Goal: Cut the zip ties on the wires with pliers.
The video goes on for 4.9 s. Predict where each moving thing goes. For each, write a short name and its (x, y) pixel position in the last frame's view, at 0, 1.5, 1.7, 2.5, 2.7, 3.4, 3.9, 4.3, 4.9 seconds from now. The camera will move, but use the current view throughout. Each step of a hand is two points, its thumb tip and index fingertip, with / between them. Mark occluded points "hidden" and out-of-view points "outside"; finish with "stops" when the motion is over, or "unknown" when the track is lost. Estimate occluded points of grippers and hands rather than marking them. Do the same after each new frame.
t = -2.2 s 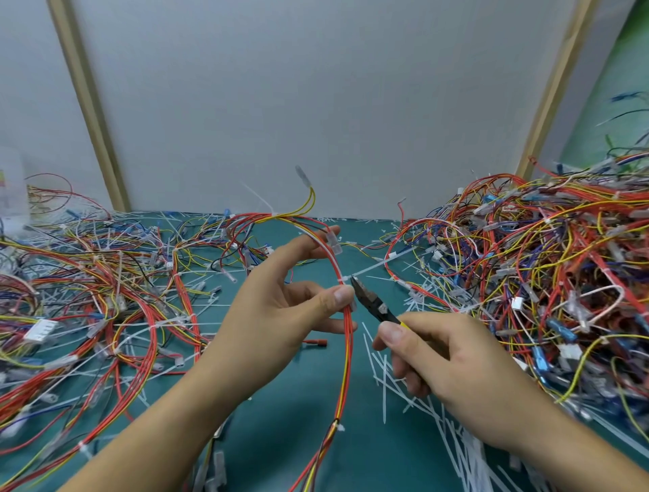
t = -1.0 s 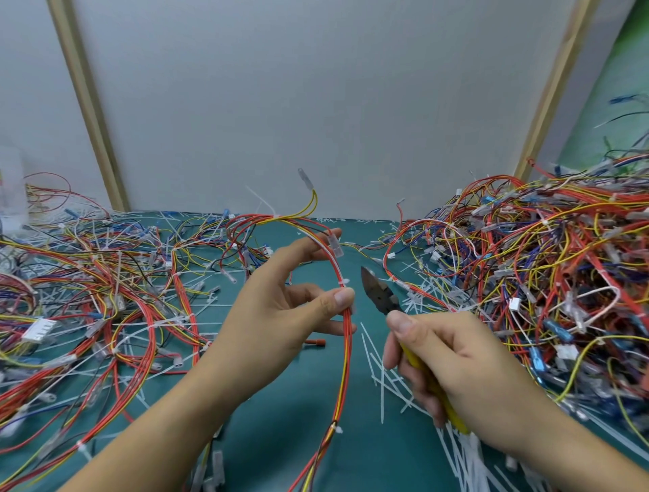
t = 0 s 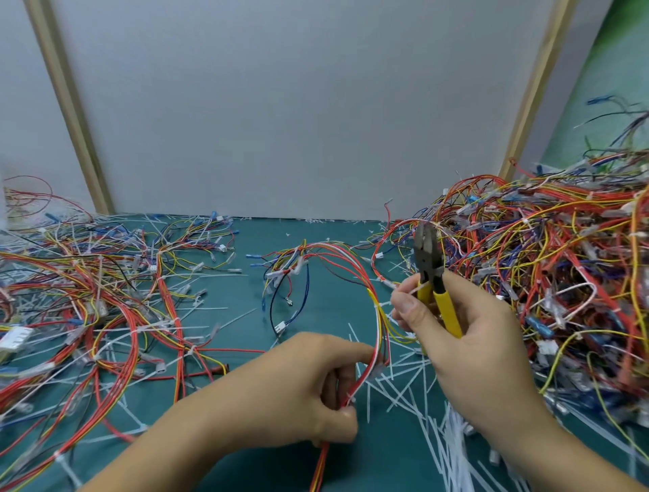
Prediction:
yellow-handled cutting pliers: (434, 287) (431, 295) (435, 293) (452, 287) (456, 283) (391, 327) stops
red and yellow wire harness: (380, 320) (348, 332) (356, 329) (371, 325) (367, 315) (332, 299) (341, 303) stops
left hand: (351, 408)/(371, 384) (354, 337)/(366, 317) (360, 351)/(366, 304) (373, 350)/(373, 328) (374, 339)/(377, 306) (334, 300)/(329, 251) (344, 308)/(341, 260) stops
right hand: (398, 291)/(398, 297) (391, 310)/(388, 315) (395, 304)/(392, 313) (409, 291)/(406, 303) (414, 287)/(410, 299) (362, 343)/(386, 352) (361, 348)/(389, 354) (361, 345)/(393, 355) (363, 339)/(408, 362)

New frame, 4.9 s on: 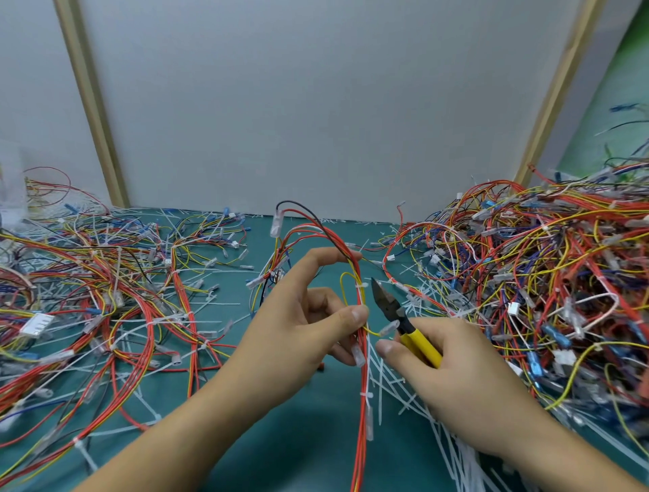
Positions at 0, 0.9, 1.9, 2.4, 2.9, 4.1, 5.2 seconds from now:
yellow-handled cutting pliers: (409, 331) (454, 288) (432, 307) (425, 312) (446, 297) (457, 295) (466, 291)
red and yellow wire harness: (361, 306) (351, 312) (422, 307) (425, 316) (426, 320) (413, 322) (383, 325)
left hand: (363, 312)/(362, 264) (344, 340)/(371, 296) (352, 286)/(360, 279) (356, 292)/(359, 276) (355, 290)/(368, 274) (353, 315)/(382, 319) (371, 296)/(361, 307)
right hand: (379, 340)/(424, 365) (416, 306)/(436, 261) (396, 318)/(389, 319) (382, 323)/(387, 327) (415, 305)/(400, 300) (418, 300)/(416, 296) (429, 300)/(415, 284)

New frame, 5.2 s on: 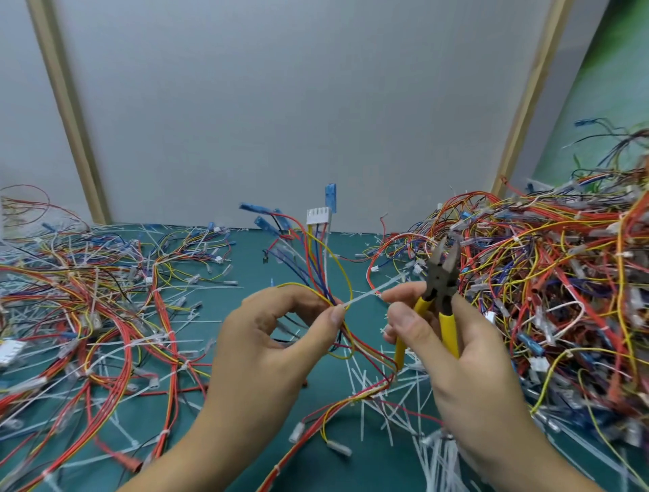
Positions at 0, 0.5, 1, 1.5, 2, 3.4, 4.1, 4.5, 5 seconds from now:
yellow-handled cutting pliers: (435, 306) (419, 319) (424, 316) (419, 323) (438, 305) (390, 347) (402, 339) (437, 303) (423, 326)
red and yellow wire harness: (357, 342) (359, 353) (357, 354) (356, 356) (344, 327) (349, 335) (352, 338) (375, 337) (355, 332)
left hand: (344, 314)/(336, 324) (353, 325)/(339, 331) (353, 324)/(346, 332) (353, 321)/(344, 342) (334, 301)/(324, 293) (350, 315)/(337, 299) (352, 319)/(340, 292) (358, 344)/(349, 347) (306, 276)/(306, 302)
right hand: (399, 316)/(388, 300) (376, 321)/(376, 321) (384, 320)/(383, 320) (380, 323)/(379, 326) (406, 303)/(392, 304) (354, 364)/(386, 363) (360, 356)/(400, 370) (406, 300)/(382, 299) (372, 324)/(375, 324)

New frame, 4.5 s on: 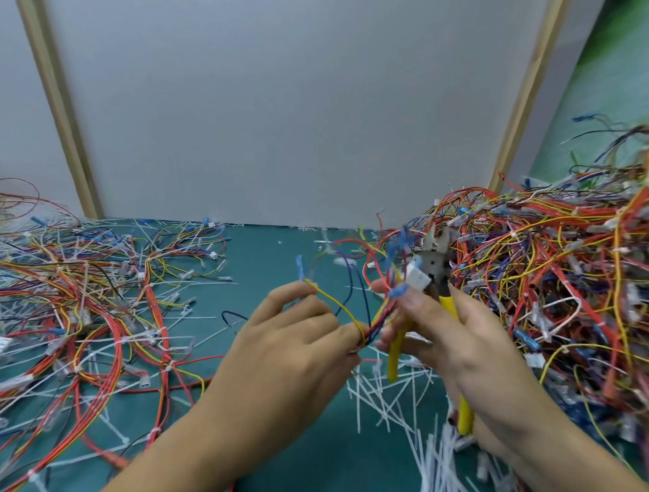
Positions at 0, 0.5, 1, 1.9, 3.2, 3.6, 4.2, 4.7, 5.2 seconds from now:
yellow-handled cutting pliers: (433, 298) (418, 321) (362, 395) (416, 315) (423, 319) (390, 345) (386, 348) stops
red and yellow wire harness: (370, 333) (350, 328) (311, 383) (357, 369) (351, 381) (345, 384) stops
left hand: (353, 340)/(344, 343) (299, 270)/(300, 297) (354, 338)/(352, 341) (354, 324)/(355, 337) (358, 324)/(349, 302) (339, 312)/(333, 274) (344, 317)/(339, 272) (351, 325)/(346, 280) (351, 326)/(347, 282)
right hand: (401, 295)/(377, 294) (367, 320)/(370, 319) (338, 403)/(313, 370) (381, 309)/(368, 322) (389, 314)/(379, 324) (357, 359)/(379, 360) (355, 362)/(377, 356) (353, 354)/(387, 364) (352, 351)/(396, 365)

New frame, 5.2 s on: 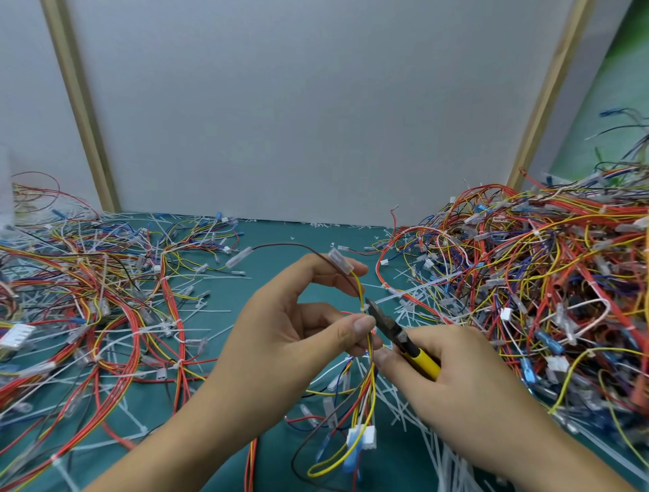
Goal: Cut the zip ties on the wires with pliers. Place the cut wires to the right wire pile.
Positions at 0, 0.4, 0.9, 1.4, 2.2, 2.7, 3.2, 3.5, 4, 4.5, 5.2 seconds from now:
yellow-handled cutting pliers: (411, 349) (424, 339) (425, 327) (424, 339) (364, 383) stops
red and yellow wire harness: (367, 385) (368, 382) (372, 372) (339, 231) hidden hidden outside hidden hidden hidden hidden
red and yellow wire harness: (170, 299) (170, 299) (170, 299) (170, 299) (170, 299) (170, 299) (170, 299) (170, 299) (170, 299) (178, 312) (348, 244)
left hand: (371, 323)/(366, 278) (372, 321)/(360, 288) (417, 410)/(328, 387) (345, 206)/(363, 237) unknown
right hand: (370, 349)/(414, 364) (377, 345)/(422, 364) (393, 331)/(410, 346) (397, 290)/(392, 316) (354, 192)/(377, 166) outside/(536, 39) outside (564, 108)/(573, 67) (194, 367)/(200, 364) (185, 316)/(195, 331) (379, 246)/(385, 258)

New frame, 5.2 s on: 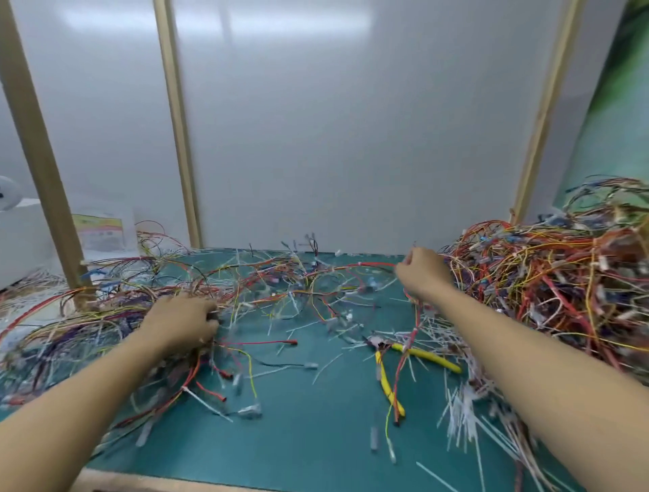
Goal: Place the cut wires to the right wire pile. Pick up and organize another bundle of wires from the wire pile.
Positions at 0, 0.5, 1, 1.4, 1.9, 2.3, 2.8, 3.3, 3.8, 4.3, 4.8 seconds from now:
red and yellow wire harness: (380, 267) (364, 231) (385, 234) (366, 295) (389, 242) (426, 187) (374, 217) (357, 206) (359, 198) (358, 264) (362, 270)
left hand: (212, 318)/(210, 319) (264, 312)/(268, 303) (263, 291)/(252, 296) (250, 251)/(251, 257) (215, 251)/(214, 259) (294, 294)/(303, 275) (436, 274)/(432, 281) (378, 199)/(386, 211) (371, 238)/(382, 274) (385, 290)/(381, 308) (403, 293)/(388, 305)
right hand: (404, 268)/(408, 276) (362, 228)/(361, 241) (384, 231)/(391, 242) (337, 262)/(356, 279) (364, 218)/(377, 231) (412, 125)/(410, 132) (354, 172)/(359, 174) (402, 240)/(380, 269) (405, 235)/(386, 240) (405, 285)/(400, 287) (404, 293)/(402, 297)

